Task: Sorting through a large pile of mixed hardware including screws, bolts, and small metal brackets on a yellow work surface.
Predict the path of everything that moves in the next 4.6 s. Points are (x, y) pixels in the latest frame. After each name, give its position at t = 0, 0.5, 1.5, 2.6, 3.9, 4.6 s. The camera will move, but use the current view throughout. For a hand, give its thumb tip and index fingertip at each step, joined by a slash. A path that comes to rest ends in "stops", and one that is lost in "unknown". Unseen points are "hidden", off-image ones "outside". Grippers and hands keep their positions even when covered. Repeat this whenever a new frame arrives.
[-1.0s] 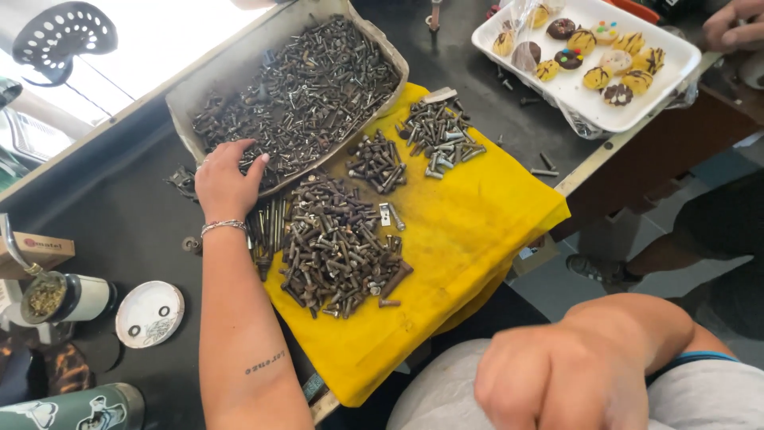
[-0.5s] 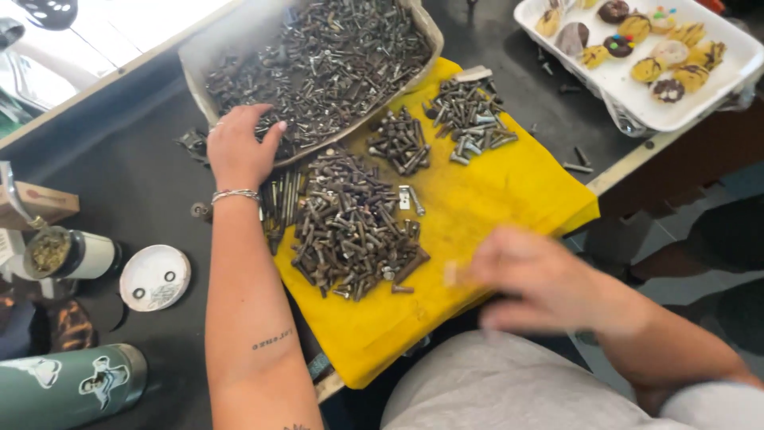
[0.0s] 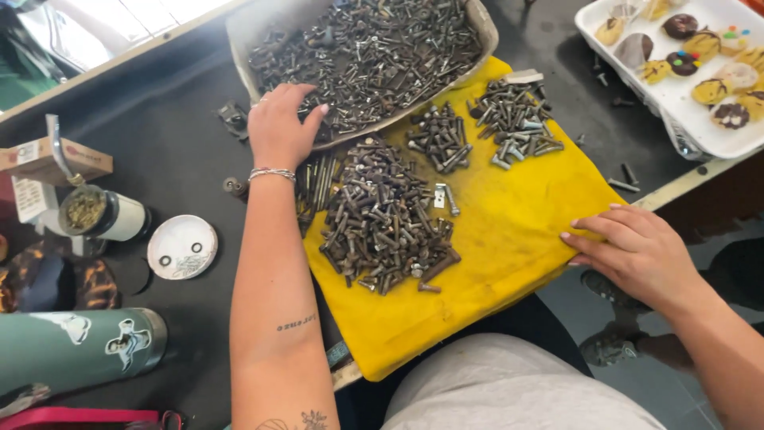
left hand: (324, 105)/(312, 90) (326, 104)/(315, 89) (326, 108)/(317, 93) (330, 71)/(349, 67) (336, 68)/(348, 65) (350, 71)/(349, 67)
right hand: (571, 262)/(568, 238) (583, 250)/(573, 209) (430, 120)/(426, 98) stops

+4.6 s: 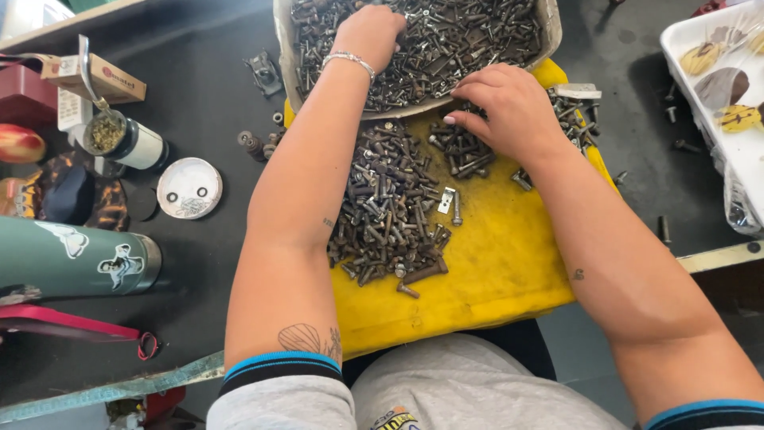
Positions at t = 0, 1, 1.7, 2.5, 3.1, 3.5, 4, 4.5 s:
small steel bolt: hidden (449, 117) (437, 152) (508, 107) hidden hidden hidden hidden
small handful of screws: hidden hidden hidden (367, 148) (280, 102) (275, 96) stops
left hand: (389, 43)/(389, 38) (433, 116)/(441, 113) (442, 156)/(445, 126) (397, 120)/(405, 109) (307, 84)/(307, 86) (299, 77)/(299, 69) (299, 73)/(301, 48) (295, 70)/(296, 43)
right hand: (447, 120)/(454, 95) (434, 130)/(442, 133) (434, 154)/(443, 150) (496, 117)/(498, 106) (445, 162)/(442, 143) (438, 169)/(434, 145) (434, 168)/(435, 143) (432, 163)/(434, 151)

